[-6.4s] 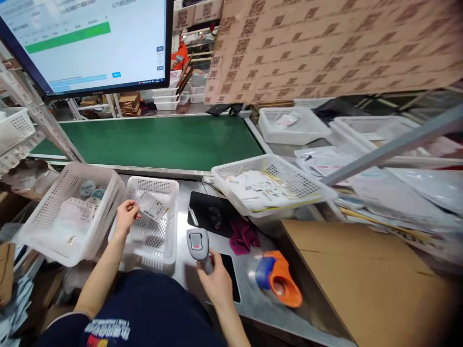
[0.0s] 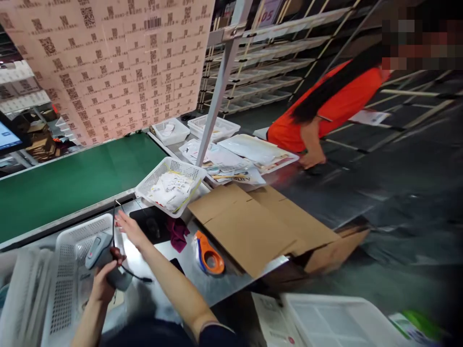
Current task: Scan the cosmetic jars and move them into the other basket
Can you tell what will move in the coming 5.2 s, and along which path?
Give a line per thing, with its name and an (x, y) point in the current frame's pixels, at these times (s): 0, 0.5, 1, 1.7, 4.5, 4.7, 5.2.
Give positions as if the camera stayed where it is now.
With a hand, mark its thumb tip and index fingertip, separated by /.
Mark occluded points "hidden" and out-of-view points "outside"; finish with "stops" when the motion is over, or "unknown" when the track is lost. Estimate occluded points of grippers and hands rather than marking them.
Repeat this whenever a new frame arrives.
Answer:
gray barcode scanner: (106, 260) (87, 281) (52, 307) (13, 336) (123, 282) (95, 297) (114, 300)
black scanner cable: (116, 222) (124, 283) (122, 297) (83, 333) (103, 232) stops
round white cosmetic jar: hidden hidden hidden hidden outside outside (30, 328)
left hand: (114, 257)/(113, 250) (89, 278)/(88, 268) (43, 298)/(56, 280) outside/(21, 305) outside outside/(31, 278) (52, 293)/(53, 277)
right hand: (115, 221)/(116, 217) (122, 288)/(122, 279) (109, 318)/(92, 288) outside (117, 297)/(124, 284) (96, 309)/(97, 297) (113, 312)/(108, 293)

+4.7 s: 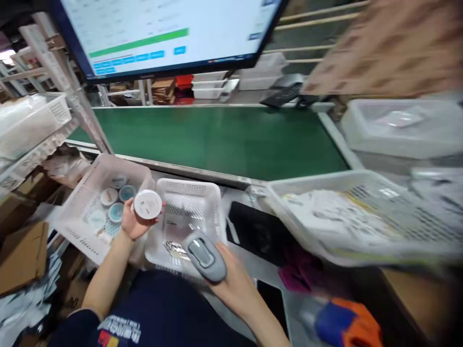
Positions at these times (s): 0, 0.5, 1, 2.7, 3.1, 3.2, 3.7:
gray barcode scanner: (205, 256) (217, 273) (197, 257) (217, 247) (212, 249) (211, 250) (180, 219)
round white cosmetic jar: (148, 204) (175, 244) stops
round white cosmetic jar: (109, 197) (109, 197) (108, 197) hidden (196, 251) (196, 251) hidden
round teal-label cosmetic jar: (117, 212) (117, 212) (117, 212) (195, 220) (175, 222) (175, 222) hidden
round teal-label cosmetic jar: (127, 193) (127, 193) (127, 193) (127, 193) (131, 196) (130, 195) (166, 185)
left hand: (133, 197)/(153, 197) (163, 218)/(161, 206) (124, 217)/(121, 198) (189, 209)/(190, 209) (129, 204)/(130, 186) (129, 206)/(128, 186) (161, 195)/(163, 172)
right hand: (207, 269)/(204, 257) (214, 281)/(208, 259) (206, 264)/(193, 239) (219, 259)/(214, 239) unknown

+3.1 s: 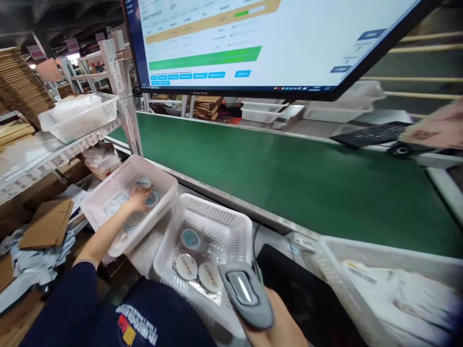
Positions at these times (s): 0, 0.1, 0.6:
gray barcode scanner: (229, 282) (228, 282) (200, 237)
round teal-label cosmetic jar: (151, 199) (150, 198) (195, 199)
left hand: (147, 206)/(152, 189) (147, 208)/(150, 189) (184, 207)/(193, 186)

